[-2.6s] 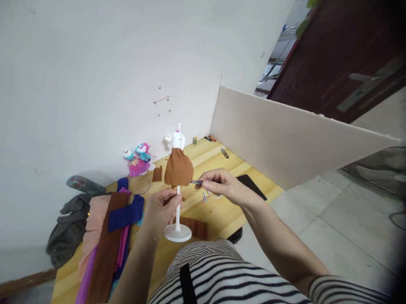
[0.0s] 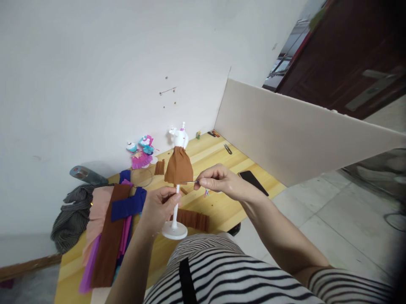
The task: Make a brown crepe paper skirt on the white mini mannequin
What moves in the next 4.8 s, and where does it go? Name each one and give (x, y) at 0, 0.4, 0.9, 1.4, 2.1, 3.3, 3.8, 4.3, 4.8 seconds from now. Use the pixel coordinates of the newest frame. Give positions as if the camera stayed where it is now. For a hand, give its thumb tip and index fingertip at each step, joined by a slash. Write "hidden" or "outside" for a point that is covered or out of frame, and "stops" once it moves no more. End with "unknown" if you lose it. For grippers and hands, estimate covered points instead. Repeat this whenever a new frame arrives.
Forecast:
blue thread snips: (197, 181) (198, 182) (201, 183) (205, 180) (202, 182) (199, 184) (200, 184) (201, 184) (204, 184)
left hand: (183, 196)/(182, 198) (183, 197)/(182, 199) (182, 194)/(181, 195) (181, 191)/(180, 192) (179, 191)/(180, 192) stops
right hand: (198, 182)/(197, 191) (200, 183)/(200, 192) (201, 187)/(204, 194) (209, 179)/(204, 190) (205, 182)/(199, 191) (204, 182)/(199, 194) (204, 183)/(200, 194) (205, 183)/(200, 194) (206, 186)/(202, 194)

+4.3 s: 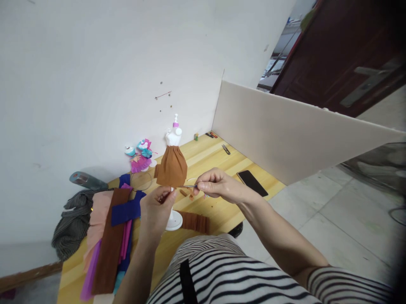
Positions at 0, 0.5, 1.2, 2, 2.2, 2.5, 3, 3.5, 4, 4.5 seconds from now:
left hand: (174, 192)/(174, 194) (174, 192)/(174, 193) (181, 196)/(180, 197) stops

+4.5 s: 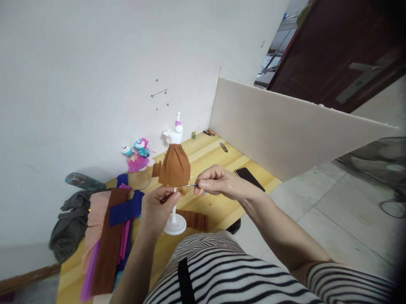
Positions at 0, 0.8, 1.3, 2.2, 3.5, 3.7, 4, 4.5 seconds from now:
blue thread snips: (195, 185) (200, 186) (204, 182) (198, 184) stops
right hand: (198, 184)/(196, 194) (202, 188)/(200, 195) (208, 183)/(203, 192) (202, 182)/(197, 194) stops

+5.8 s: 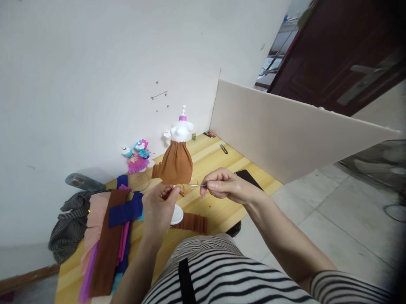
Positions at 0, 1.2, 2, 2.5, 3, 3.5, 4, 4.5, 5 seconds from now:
white mini mannequin with brown crepe paper skirt: (177, 165) (181, 165) (182, 164) (184, 164) stops
left hand: (176, 188)/(175, 191) (179, 188)/(178, 194) (180, 187)/(179, 193) (183, 185)/(183, 192) (183, 186)/(181, 191) (183, 184)/(182, 190) stops

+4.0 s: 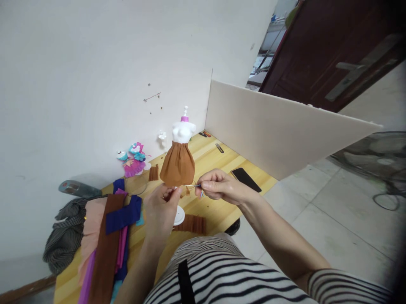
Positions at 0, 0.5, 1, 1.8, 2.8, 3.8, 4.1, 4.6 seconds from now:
white mini mannequin with brown crepe paper skirt: (178, 166) (178, 166) (178, 165) (179, 166) (173, 165) (163, 169) (157, 170) (161, 166)
blue thread snips: (199, 186) (197, 187) (201, 186) (199, 186) (200, 188) (196, 180) (193, 187) (183, 189)
left hand: (178, 189)/(177, 194) (178, 189)/(177, 194) (179, 188)/(178, 192) (179, 189)/(179, 193) (180, 190)/(180, 194) (175, 194)/(173, 200) (167, 194)/(166, 194) (165, 190)/(165, 191)
right hand: (202, 184)/(198, 196) (201, 185)/(200, 197) (204, 186)/(200, 196) (202, 185)/(200, 196) (205, 188)/(200, 198) (194, 182)/(187, 169) (189, 196)/(192, 192) (182, 193)/(183, 199)

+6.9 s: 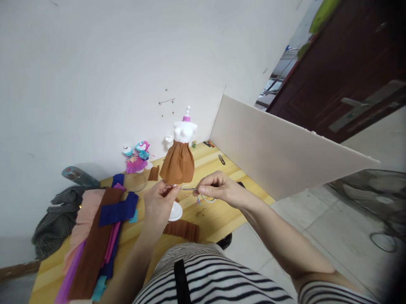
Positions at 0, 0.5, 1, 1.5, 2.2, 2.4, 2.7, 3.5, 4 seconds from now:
white mini mannequin with brown crepe paper skirt: (178, 165) (180, 165) (184, 165) (186, 166) (188, 167) (188, 167) (189, 167) (185, 167) (184, 167)
blue thread snips: (196, 189) (196, 184) (197, 183) (198, 184) (200, 187) (200, 187) (201, 189) (205, 189) (227, 188)
left hand: (177, 187)/(176, 190) (179, 186)/(178, 188) (183, 188)/(181, 190) (185, 189)/(183, 192) (185, 190)/(182, 195) (185, 189)/(182, 195) (185, 190)/(182, 195) (187, 189)/(184, 190) (189, 191)/(186, 196)
right hand: (197, 190)/(195, 198) (198, 182)/(195, 194) (198, 183)/(196, 193) (199, 186)/(197, 195) (201, 190)/(202, 198) (201, 191)/(202, 199) (202, 192)/(203, 200) (209, 188)/(205, 199) (222, 193)/(217, 187)

